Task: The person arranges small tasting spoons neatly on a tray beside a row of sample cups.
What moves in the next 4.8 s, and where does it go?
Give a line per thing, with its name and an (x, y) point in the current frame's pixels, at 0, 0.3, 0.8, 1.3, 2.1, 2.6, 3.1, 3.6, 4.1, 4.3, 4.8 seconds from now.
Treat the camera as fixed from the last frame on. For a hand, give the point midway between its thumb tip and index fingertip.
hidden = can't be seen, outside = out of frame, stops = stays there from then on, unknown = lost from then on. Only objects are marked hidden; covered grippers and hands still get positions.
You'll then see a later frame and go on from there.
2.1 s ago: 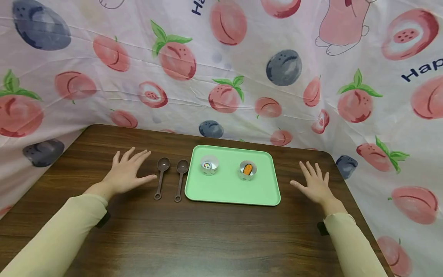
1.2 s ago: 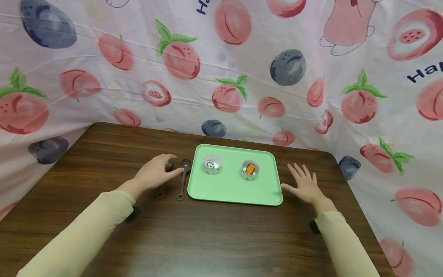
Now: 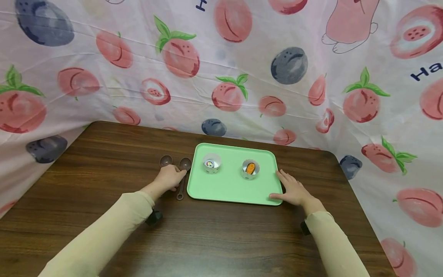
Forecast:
brown plastic spoon: (183, 176) (183, 176) (183, 176) (183, 175) (183, 171) (185, 168) (189, 167) (195, 163) (204, 164) (207, 165) (221, 167)
left hand: (172, 175) (173, 178) (174, 176) (174, 174) (173, 169) (176, 168) (179, 166) (186, 162) (194, 164) (198, 165) (211, 166)

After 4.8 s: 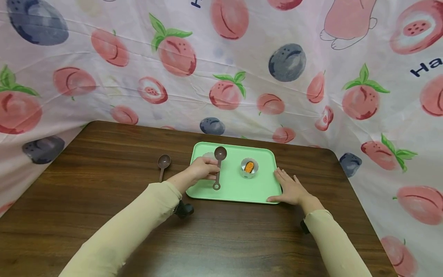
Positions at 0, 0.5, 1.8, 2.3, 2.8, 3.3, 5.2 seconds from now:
brown plastic spoon: (219, 166) (227, 171) (227, 177) stops
left hand: (209, 166) (216, 171) (216, 177) (216, 177) (216, 180) (204, 163) (153, 176)

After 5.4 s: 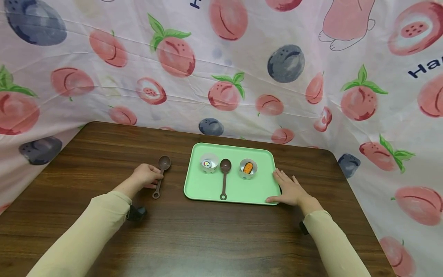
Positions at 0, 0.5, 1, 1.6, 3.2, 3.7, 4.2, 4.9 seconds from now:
brown plastic spoon: (161, 175) (161, 173) (164, 169) (171, 164) (201, 158) (214, 157) (226, 158) (247, 162)
left hand: (153, 176) (153, 173) (157, 169) (163, 162) (192, 157) (203, 157) (216, 158) (237, 163)

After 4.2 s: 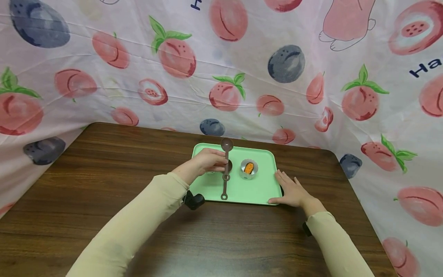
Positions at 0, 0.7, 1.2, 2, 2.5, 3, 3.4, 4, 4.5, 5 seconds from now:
brown plastic spoon: (227, 158) (248, 163) (261, 167) (266, 171) (266, 175) (268, 178) (267, 180) (264, 181) stops
left hand: (217, 158) (237, 163) (249, 167) (254, 172) (253, 176) (255, 180) (253, 183) stops

